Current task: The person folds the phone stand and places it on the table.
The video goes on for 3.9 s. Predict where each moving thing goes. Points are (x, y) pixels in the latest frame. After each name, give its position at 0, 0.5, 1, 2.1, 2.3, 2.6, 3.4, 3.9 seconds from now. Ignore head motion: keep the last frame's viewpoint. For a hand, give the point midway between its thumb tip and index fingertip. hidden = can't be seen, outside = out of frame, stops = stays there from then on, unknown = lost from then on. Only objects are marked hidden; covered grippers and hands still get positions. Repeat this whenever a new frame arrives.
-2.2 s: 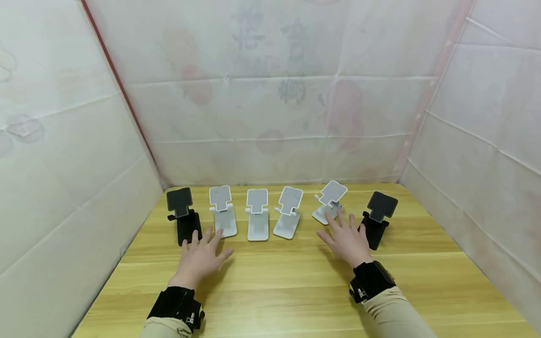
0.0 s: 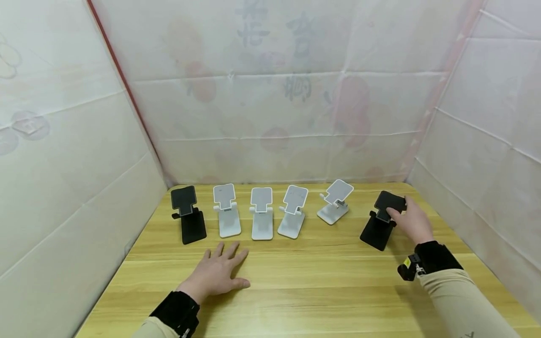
black folding phone stand: (382, 221) (382, 221) (377, 220) (377, 219) (374, 214) (367, 201) (335, 190) (309, 196)
right hand: (396, 202) (393, 209) (391, 216) (392, 216) (391, 212) (387, 205) (354, 195) (326, 199)

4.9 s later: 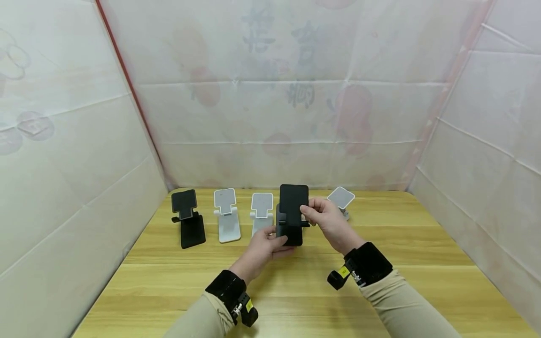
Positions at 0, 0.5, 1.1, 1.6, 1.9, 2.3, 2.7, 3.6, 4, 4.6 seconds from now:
left hand: (284, 235) (278, 236) (273, 237) (273, 237) (275, 238) (276, 239) (278, 240) stops
right hand: (303, 213) (302, 217) (307, 226) (306, 224) (305, 224) (304, 223) (306, 223) (306, 220) stops

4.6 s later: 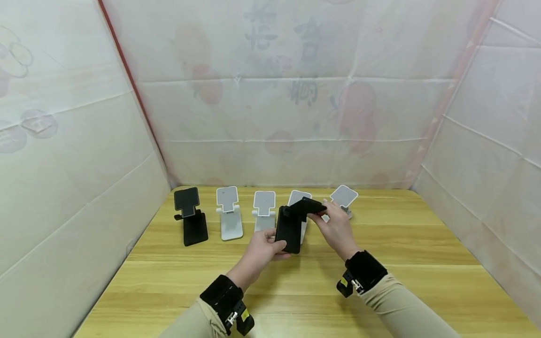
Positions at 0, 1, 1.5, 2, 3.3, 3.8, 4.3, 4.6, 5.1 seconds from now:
left hand: (283, 240) (275, 238) (277, 239) (278, 238) (279, 232) (279, 226) stops
right hand: (309, 217) (310, 209) (310, 212) (309, 216) (301, 227) (301, 231) (302, 232) (302, 234) (295, 238)

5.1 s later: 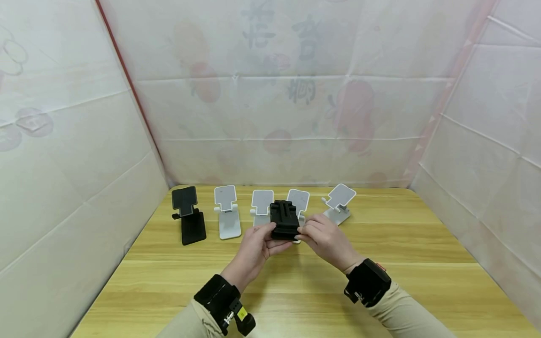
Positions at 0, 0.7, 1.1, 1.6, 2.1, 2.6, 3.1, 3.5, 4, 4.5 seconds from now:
black folding phone stand: (284, 220) (286, 222) (288, 224) (290, 228) (297, 230) (317, 236) (331, 248) (339, 260) (346, 269) (348, 272)
left hand: (277, 226) (277, 229) (279, 231) (281, 235) (279, 242) (258, 261) (251, 272) unknown
right hand: (294, 237) (297, 230) (295, 234) (298, 238) (307, 237) (327, 242) (340, 254) (349, 266) (358, 274) (360, 278)

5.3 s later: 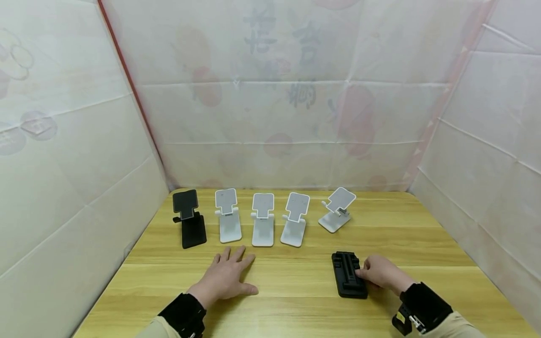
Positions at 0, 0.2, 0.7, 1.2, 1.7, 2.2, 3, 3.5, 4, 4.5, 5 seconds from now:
right hand: (361, 281) (361, 280) (361, 279) (357, 253) (348, 230) (347, 225) (341, 217) (338, 213) (339, 209) (341, 211) (348, 209)

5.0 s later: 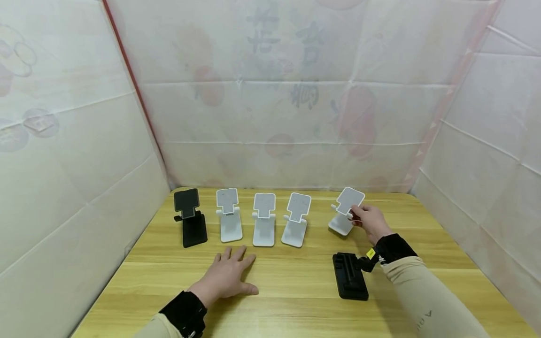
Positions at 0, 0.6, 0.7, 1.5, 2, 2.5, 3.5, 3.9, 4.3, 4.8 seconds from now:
white folding phone stand: (346, 211) (337, 203) (336, 202) (316, 205) (304, 210) (294, 216) (288, 222) (287, 224) stops
right hand: (349, 210) (343, 205) (341, 205) (322, 208) (311, 214) (300, 219) (297, 224) (294, 227) (297, 227) (299, 230)

